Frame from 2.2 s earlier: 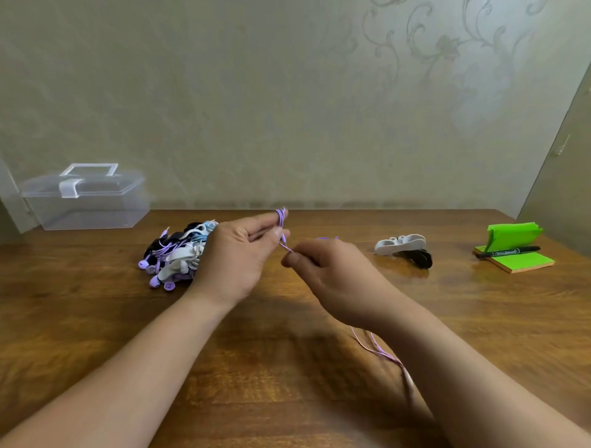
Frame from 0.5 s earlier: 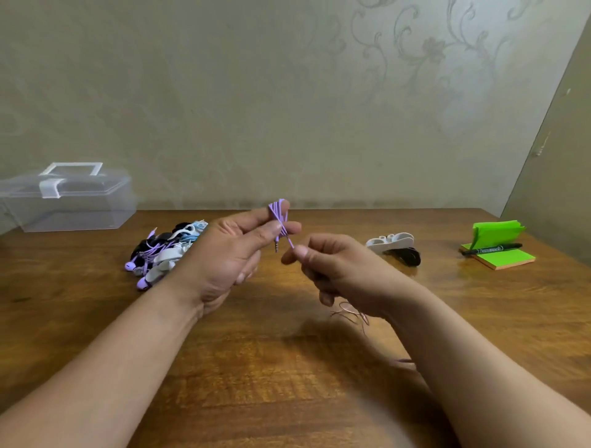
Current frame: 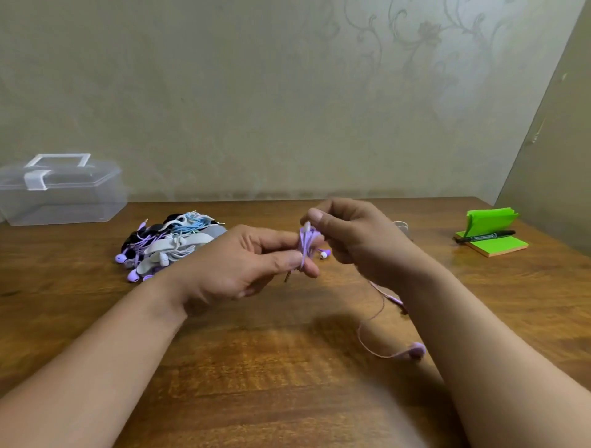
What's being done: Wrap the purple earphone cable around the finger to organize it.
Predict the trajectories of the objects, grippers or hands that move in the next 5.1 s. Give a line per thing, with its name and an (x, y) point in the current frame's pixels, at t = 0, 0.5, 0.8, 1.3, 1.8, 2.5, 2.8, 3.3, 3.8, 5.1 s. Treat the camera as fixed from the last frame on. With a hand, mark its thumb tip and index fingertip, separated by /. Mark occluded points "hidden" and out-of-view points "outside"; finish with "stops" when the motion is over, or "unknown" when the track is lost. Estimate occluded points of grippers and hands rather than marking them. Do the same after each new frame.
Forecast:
light purple earphones: (307, 240) (278, 224) (303, 243) (283, 220) (298, 223) (279, 216) (277, 215) (279, 221) (289, 231) (286, 247)
left hand: (298, 255)/(318, 253) (272, 240)/(289, 226) (293, 252)/(316, 254) (278, 236)/(293, 225) (288, 232)/(314, 226) (279, 220)/(287, 203) (277, 219)/(287, 204) (278, 231)/(298, 221) (289, 249)/(300, 245) (289, 233)/(291, 243)
right hand: (313, 213)/(315, 230) (292, 230)/(300, 243) (311, 216)/(314, 232) (288, 242)/(288, 256) (309, 211)/(301, 227) (287, 237)/(282, 231) (286, 234)/(281, 234) (291, 227)/(291, 231) (289, 231)/(300, 246) (308, 230)/(310, 244)

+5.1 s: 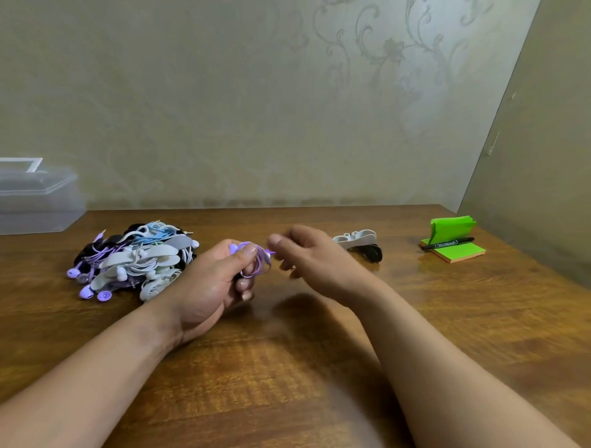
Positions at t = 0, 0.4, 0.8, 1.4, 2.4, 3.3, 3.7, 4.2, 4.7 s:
light purple earphones: (251, 258) (259, 258) (252, 253) (243, 239) (252, 238) (251, 238) (263, 241) (242, 240) (255, 249)
white cable organizer clip: (356, 239) (346, 247) (322, 261) (275, 261) (276, 262) (280, 271) (284, 268) (256, 254) (257, 272)
left hand: (255, 244)/(257, 254) (260, 246)/(260, 256) (252, 239)/(248, 248) (248, 232)/(256, 239) (261, 235)/(264, 244) (260, 234)/(261, 241) (272, 236)/(275, 243) (251, 238)/(252, 241) (260, 247)/(270, 249)
right hand: (275, 240)/(277, 254) (355, 229)/(352, 229) (322, 253)/(323, 251) (265, 245)/(265, 259) (272, 217)/(274, 246) (271, 220)/(269, 252) (283, 215)/(271, 243) (281, 272)/(261, 228) (254, 287)/(255, 235)

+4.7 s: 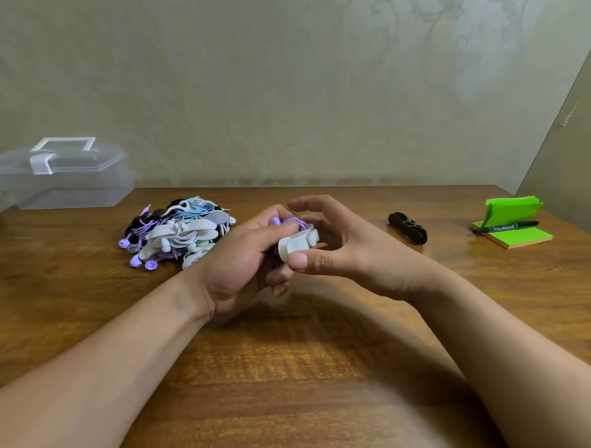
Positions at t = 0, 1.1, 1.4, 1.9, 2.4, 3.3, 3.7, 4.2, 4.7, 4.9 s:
light purple earphones: (292, 224) (293, 251) (292, 246) (290, 239) (289, 242) (291, 248) (298, 257) (297, 250) (280, 245) (286, 232)
white cable organizer clip: (297, 244) (307, 219) (308, 222) (309, 218) (301, 216) (307, 232) (313, 247) (319, 244) (312, 244) (313, 245)
left hand: (297, 223)/(307, 225) (301, 226)/(299, 245) (292, 225)/(297, 237) (292, 224)/(292, 224) (293, 222)/(293, 230) (291, 223)/(299, 235) (296, 236)/(297, 247) (293, 224)/(292, 241) (290, 230)/(291, 244) (296, 241)/(297, 241)
right hand: (291, 262)/(292, 211) (303, 224)/(305, 232) (317, 199)/(298, 226) (325, 193)/(296, 217) (295, 219)/(299, 228) (294, 219)/(295, 229) (304, 242)/(303, 230) (297, 232)/(305, 231) (287, 249)/(298, 241) (287, 256)/(304, 242)

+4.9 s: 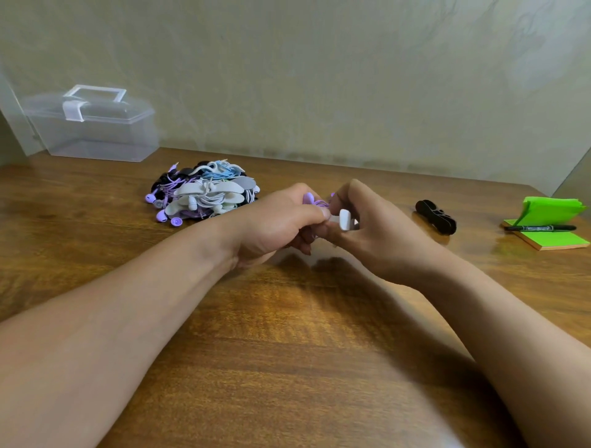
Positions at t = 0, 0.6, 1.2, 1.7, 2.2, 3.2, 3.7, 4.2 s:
light purple earphones: (317, 203) (316, 207) (322, 222) (324, 220) (330, 225) (340, 205) (318, 181) (320, 182)
white cable organizer clip: (343, 220) (335, 224) (324, 215) (327, 221) (337, 234) (331, 219) (327, 181) (326, 184)
left hand: (325, 213)/(325, 214) (336, 214)/(323, 211) (317, 219)/(326, 215) (318, 205)/(328, 220) (321, 211)/(334, 224) (328, 206)/(350, 213) (316, 195)/(330, 195) (314, 188)/(329, 188)
right hand: (315, 227)/(333, 216) (323, 239)/(330, 210) (334, 223)/(327, 213) (326, 222)/(331, 212) (348, 206)/(345, 215) (347, 202)/(348, 198) (343, 189)/(346, 194) (336, 193)/(344, 209)

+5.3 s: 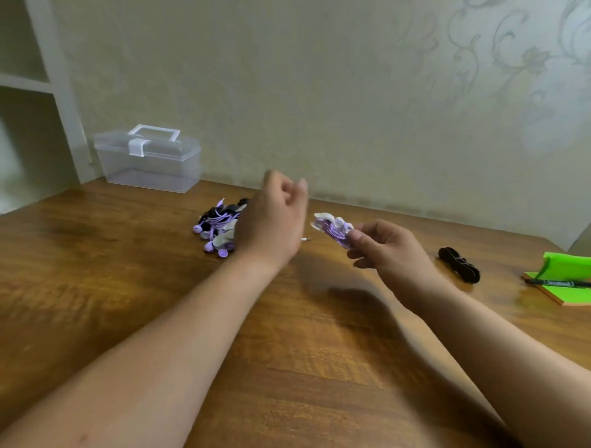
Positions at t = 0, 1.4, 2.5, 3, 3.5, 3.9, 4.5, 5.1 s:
light purple earphones: (336, 232) (250, 218) stops
white cable organizer clip: (332, 224) (278, 216) stops
dark purple earphones: hidden (400, 263) (396, 278) (388, 289) (396, 295) (389, 269) (458, 288) (434, 282)
left hand: (302, 176)/(292, 190) (369, 269)/(379, 244) (365, 235)/(342, 248) (370, 262)/(367, 268) (370, 259)/(375, 260) (350, 238)/(365, 244) (410, 291)/(394, 292) (347, 244)/(344, 262)
right hand: (352, 232)/(348, 236) (378, 252)/(377, 253) (419, 225)/(416, 248) (437, 219)/(429, 238) (376, 248)/(379, 274) (458, 217)/(461, 224) (446, 195)/(419, 184) (478, 194)/(451, 188)

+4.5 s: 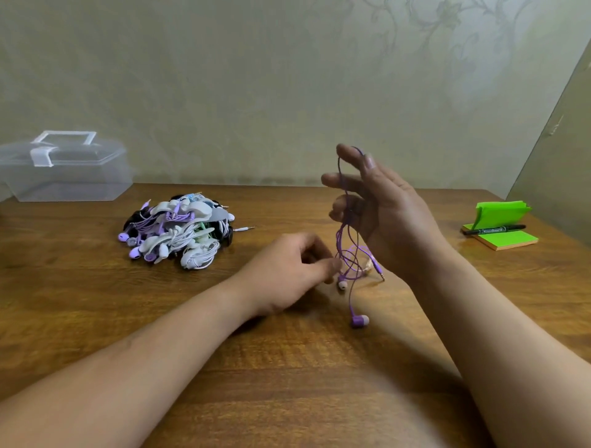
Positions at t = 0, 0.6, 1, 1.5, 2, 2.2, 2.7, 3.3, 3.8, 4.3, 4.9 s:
dark purple earphones: (349, 254) (335, 252) (323, 259) (356, 265) (353, 261) (341, 266) (322, 248) (322, 212) (332, 236) (309, 251) (321, 218)
left hand: (344, 264)/(331, 267) (282, 227)/(280, 245) (332, 206)/(322, 218) (283, 203)/(292, 207) (255, 181)/(246, 195) (277, 224)/(274, 200) (217, 168)/(209, 184) (227, 163)/(229, 186) (257, 172)/(271, 188) (272, 229)/(279, 207) (281, 208)/(281, 226)
right hand: (363, 160)/(337, 153) (396, 155)/(373, 153) (340, 177)/(304, 191) (349, 194)/(353, 192) (338, 221)/(338, 227) (329, 227)/(330, 236) (337, 252)/(336, 258) (372, 221)/(372, 231) (367, 224)/(365, 214) (329, 250)/(324, 247) (367, 221)/(362, 234)

